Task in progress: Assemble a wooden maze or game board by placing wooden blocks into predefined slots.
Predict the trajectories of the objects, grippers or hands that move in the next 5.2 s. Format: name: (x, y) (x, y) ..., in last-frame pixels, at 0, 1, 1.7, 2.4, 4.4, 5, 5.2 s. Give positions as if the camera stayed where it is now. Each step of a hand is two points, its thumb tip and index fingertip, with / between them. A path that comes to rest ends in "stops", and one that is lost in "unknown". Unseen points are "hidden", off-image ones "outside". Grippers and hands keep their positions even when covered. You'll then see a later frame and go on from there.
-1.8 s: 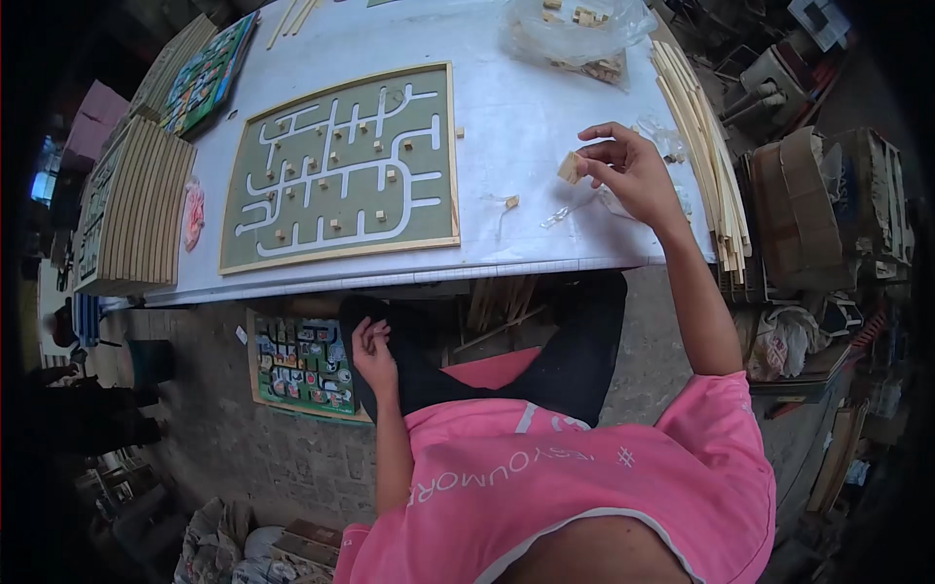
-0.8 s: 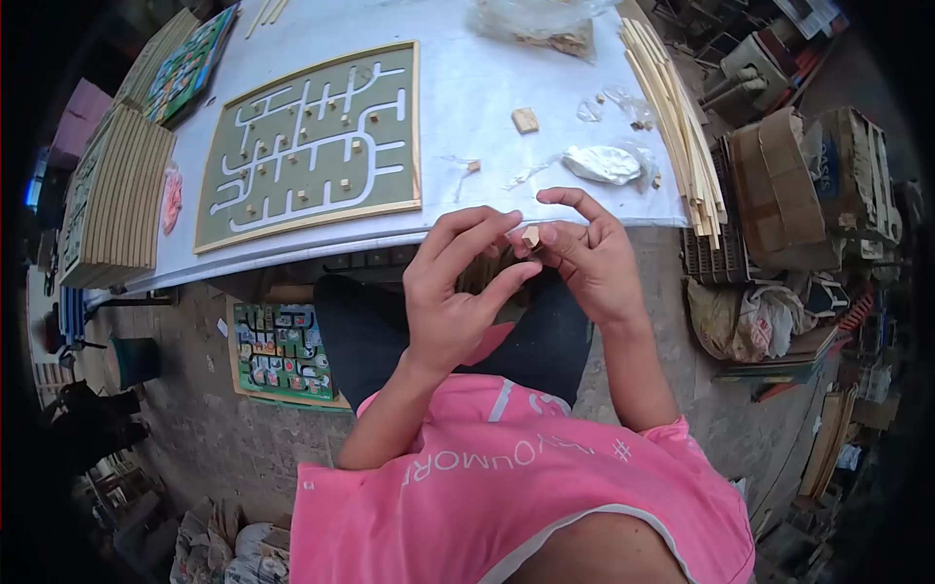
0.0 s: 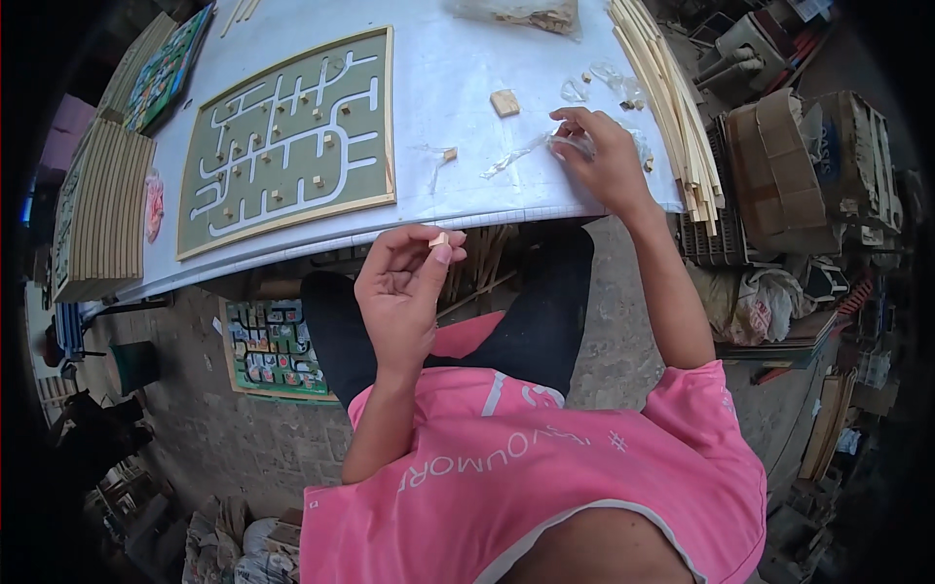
small wooden cube: (440, 241) (470, 238) (500, 258) (490, 254) (311, 307) (237, 99) (246, 88)
left hand: (444, 247)/(436, 227) (459, 246)/(459, 228) (490, 272)/(481, 248) (488, 273)/(476, 256) (327, 315)/(268, 267) (326, 279)/(306, 289) (333, 274)/(315, 287)
right hand: (559, 147)/(556, 118) (542, 252)/(526, 201) (541, 295)/(515, 240) (551, 303)/(511, 244) (334, 293)/(337, 260) (246, 90)/(246, 66) (258, 79)/(244, 66)

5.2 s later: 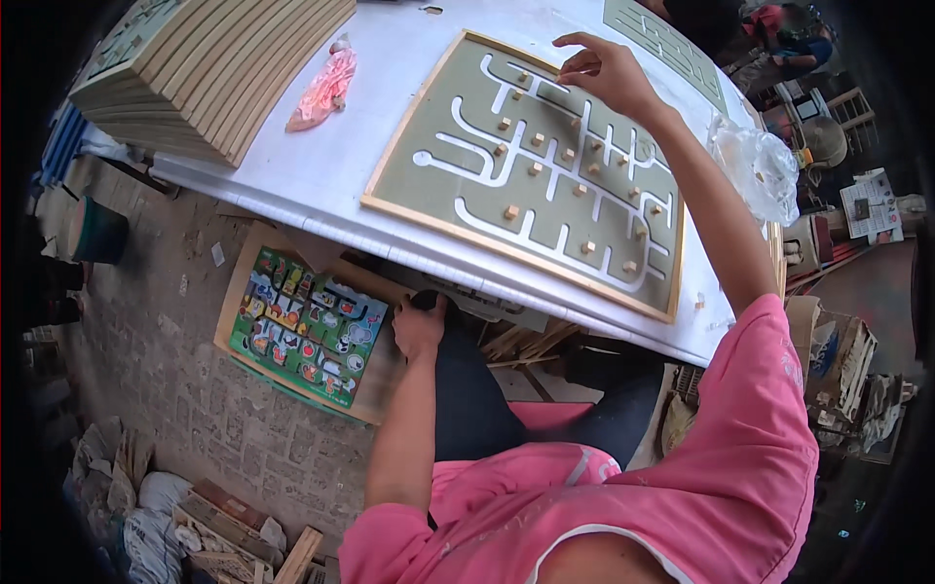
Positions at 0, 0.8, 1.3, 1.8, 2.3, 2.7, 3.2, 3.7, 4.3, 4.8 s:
left hand: (443, 297)/(404, 295) (444, 305)/(421, 294) (441, 306)/(422, 293) (440, 306)/(422, 294) (441, 305)/(423, 294) (440, 306)/(422, 294) (441, 307)/(423, 294) (440, 303)/(421, 296) (440, 302)/(419, 293) (429, 297)/(406, 297)
right hand: (565, 76)/(557, 47) (558, 85)/(542, 55) (559, 85)/(537, 58) unknown

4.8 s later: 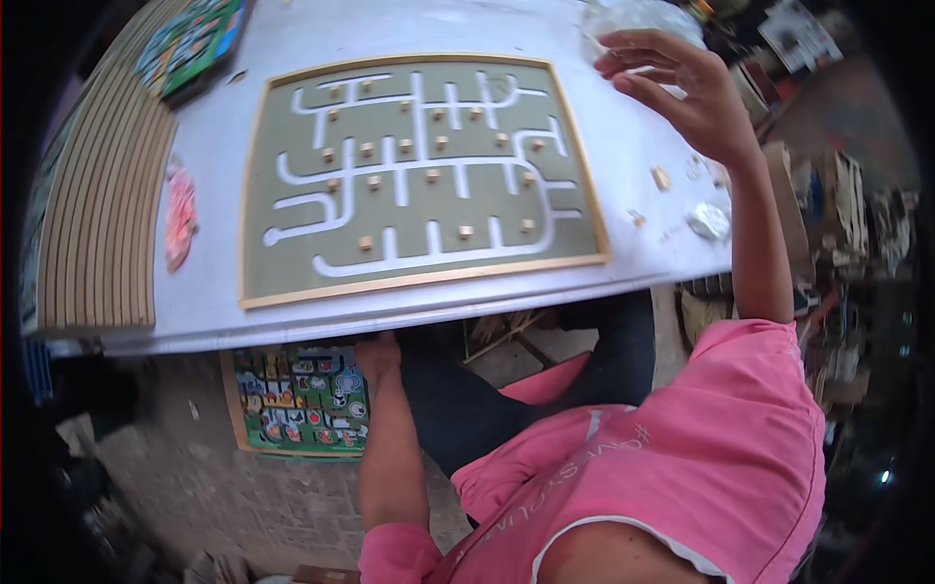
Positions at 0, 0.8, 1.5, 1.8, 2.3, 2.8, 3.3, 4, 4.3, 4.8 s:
small wooden cube: (640, 220) (640, 220) (640, 220) (640, 220) (684, 272) (690, 268) (671, 274) hidden hidden hidden
clear plastic strip: hidden hidden hidden (617, 204) (673, 259) (684, 254) (616, 220) hidden hidden hidden
left hand: (390, 322)/(372, 331) (659, 263)/(678, 247) (647, 198)/(633, 186) (618, 223)/(614, 197) (701, 290)/(704, 240) (690, 258)/(707, 249) (647, 218)/(646, 205) (640, 206)/(634, 198) (630, 196)/(637, 185) (629, 180)/(648, 132)
right hand: (622, 87)/(605, 48) (626, 332)/(626, 324) (637, 336)/(634, 329) (640, 333)/(639, 323) (707, 290)/(712, 250) (711, 277)/(710, 243) (679, 284)/(689, 261) (607, 328)/(611, 314) (611, 326)/(614, 311) (613, 321)/(615, 307)

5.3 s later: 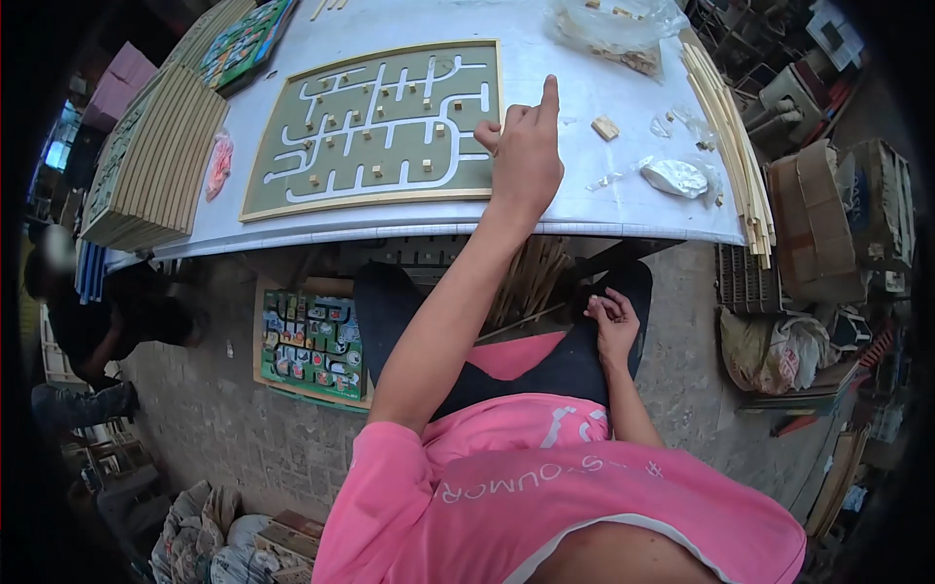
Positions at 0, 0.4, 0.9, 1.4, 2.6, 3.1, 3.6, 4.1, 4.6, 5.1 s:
left hand: (537, 139)/(548, 85) (605, 246)/(619, 210) (547, 328)/(550, 302) (545, 318)/(546, 309) (516, 281)/(517, 281) stops
right hand: (596, 301)/(605, 288) (602, 302)/(611, 287) (566, 306)/(573, 286) (553, 314)/(559, 290) (568, 297)/(568, 287) (657, 175)/(664, 138) (676, 185)/(683, 153) (677, 190)/(665, 173) (675, 186)/(665, 168) (670, 196)/(661, 183)

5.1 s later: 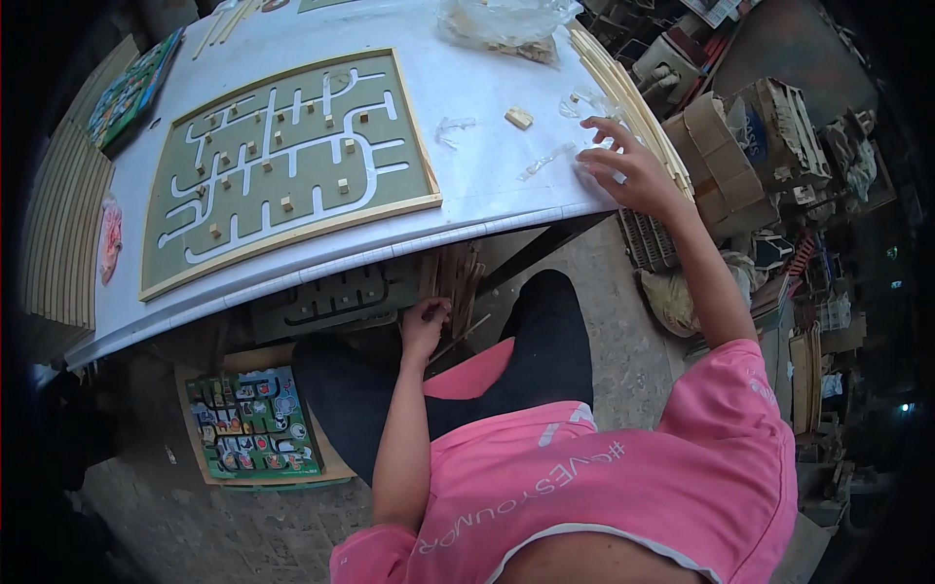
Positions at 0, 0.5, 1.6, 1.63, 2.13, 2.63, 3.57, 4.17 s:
small wooden cube: hidden (464, 301) (582, 315) (583, 315) (592, 330) (591, 324) (542, 316) (549, 280)
left hand: (445, 308)/(447, 304) (464, 304)/(463, 294) (569, 329)/(563, 301) (568, 329)/(564, 301) (571, 333)/(584, 315) (570, 330)/(582, 307) (542, 336)/(529, 319) (517, 352)/(473, 318)
right hand: (594, 173)/(583, 162) (628, 206)/(609, 179) (613, 358)/(603, 305) (615, 359)/(605, 306) (637, 368)/(615, 312) (692, 363)/(648, 313) (549, 323)/(527, 288) (564, 289)/(544, 254)

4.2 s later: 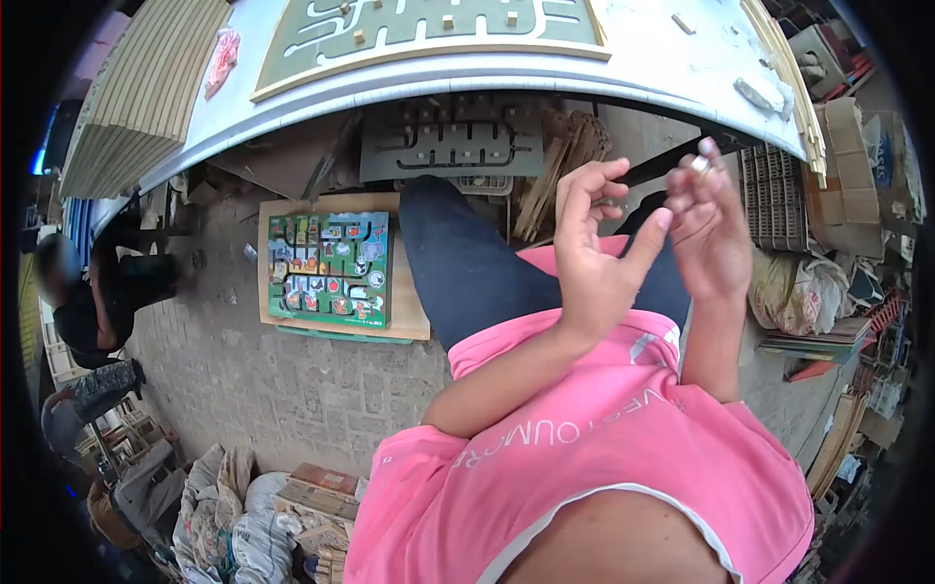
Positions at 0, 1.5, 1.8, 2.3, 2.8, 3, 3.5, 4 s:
small wooden cube: (700, 166) outside stops
left hand: (658, 219)/(625, 168) (452, 183)/(408, 189) stops
right hand: (714, 176)/(698, 143) outside outside outside outside outside outside outside

